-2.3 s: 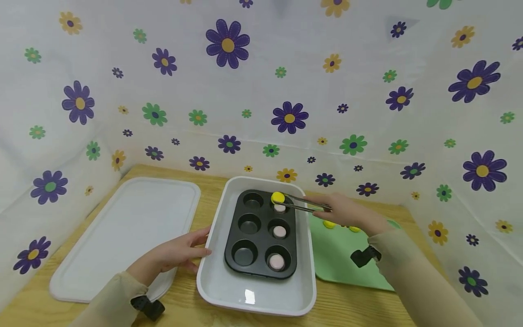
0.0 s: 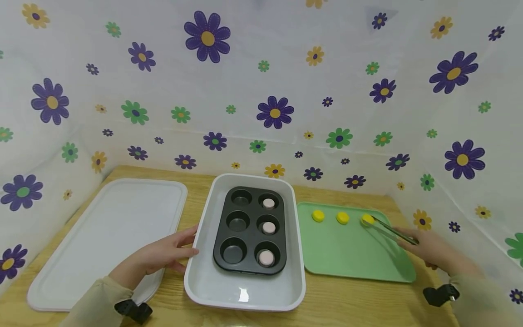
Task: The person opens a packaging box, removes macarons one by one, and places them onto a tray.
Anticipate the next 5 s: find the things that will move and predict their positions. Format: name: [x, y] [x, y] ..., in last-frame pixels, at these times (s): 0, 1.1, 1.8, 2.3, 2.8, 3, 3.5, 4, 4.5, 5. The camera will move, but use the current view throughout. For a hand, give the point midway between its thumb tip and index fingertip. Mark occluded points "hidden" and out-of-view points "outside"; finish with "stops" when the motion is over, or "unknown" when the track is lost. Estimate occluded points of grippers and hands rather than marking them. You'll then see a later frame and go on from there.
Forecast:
metal tongs: [391, 232] [387, 226] [338, 218] [318, 227] [301, 240] [296, 245] [291, 249] [290, 252] [290, 249] [307, 239]
pink macaron: [266, 258] [266, 258] [266, 258] [266, 258] [266, 258] [266, 258] [266, 258] [266, 258] [264, 253] [278, 237]
right hand: [391, 234] [385, 227] [344, 221] [324, 230] [309, 241] [304, 245] [298, 246] [296, 248] [298, 248] [316, 241]

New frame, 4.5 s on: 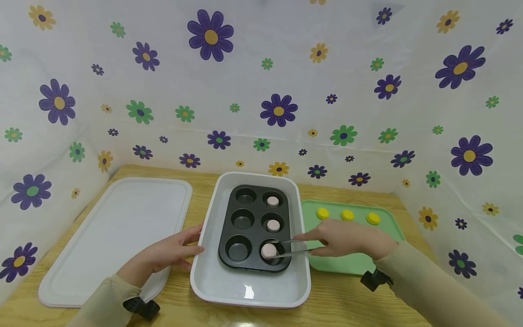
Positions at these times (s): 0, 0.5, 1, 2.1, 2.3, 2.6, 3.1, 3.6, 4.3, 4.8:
metal tongs: [295, 247] [311, 236] [336, 236] [360, 245] [359, 245] [358, 245] [356, 244] [346, 225] [312, 220] [299, 223]
pink macaron: [269, 251] [283, 235] [305, 229] [331, 235] [329, 236] stops
right hand: [302, 246] [320, 238] [343, 239] [362, 247] [360, 247] [358, 247] [357, 246] [350, 229] [319, 223] [303, 223]

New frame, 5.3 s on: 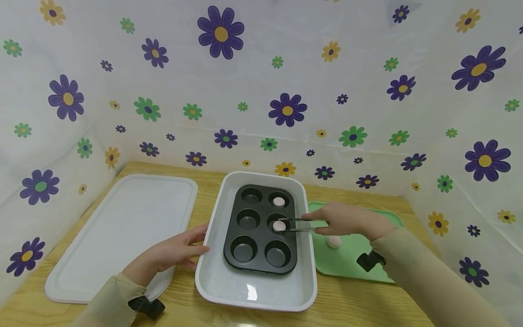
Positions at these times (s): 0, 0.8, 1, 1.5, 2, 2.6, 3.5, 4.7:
metal tongs: [300, 224] [298, 224] [299, 225] [308, 222] [333, 223] [379, 238] [393, 253] [342, 220]
pink macaron: [279, 226] [278, 225] [278, 225] [281, 218] [305, 213] [348, 223] [363, 243] [360, 244]
right hand: [308, 224] [303, 225] [303, 225] [311, 224] [338, 226] [379, 239] [392, 256] [347, 224]

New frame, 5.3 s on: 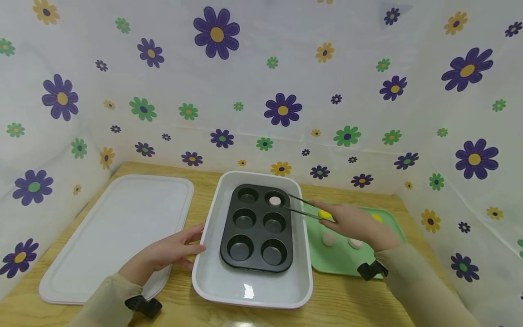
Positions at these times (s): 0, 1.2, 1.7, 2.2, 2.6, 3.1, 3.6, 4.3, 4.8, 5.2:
metal tongs: [311, 210] [292, 203] [291, 203] [290, 203] [291, 202] [300, 206] [329, 216] [392, 244] [407, 257] [406, 257]
pink macaron: [275, 201] [275, 201] [274, 200] [273, 200] [273, 199] [279, 198] [304, 204] [367, 225] [384, 241] [383, 243]
right hand: [313, 212] [295, 205] [294, 205] [293, 203] [294, 204] [304, 207] [332, 218] [391, 246] [408, 257] [405, 259]

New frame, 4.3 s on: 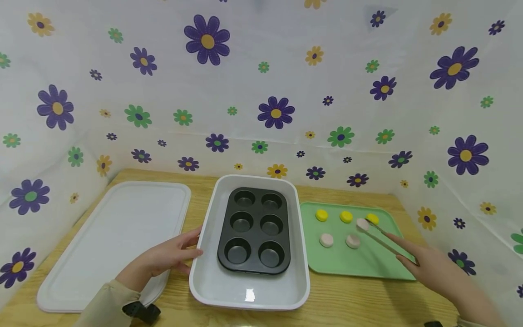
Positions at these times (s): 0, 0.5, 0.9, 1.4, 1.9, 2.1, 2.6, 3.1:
metal tongs: [387, 243] [404, 255] [402, 255] [396, 252] [391, 259] [386, 262] [383, 273] hidden
pink macaron: [362, 224] [381, 240] stops
right hand: [387, 244] [404, 256] [401, 257] [400, 256] [396, 266] [393, 272] [390, 294] unknown

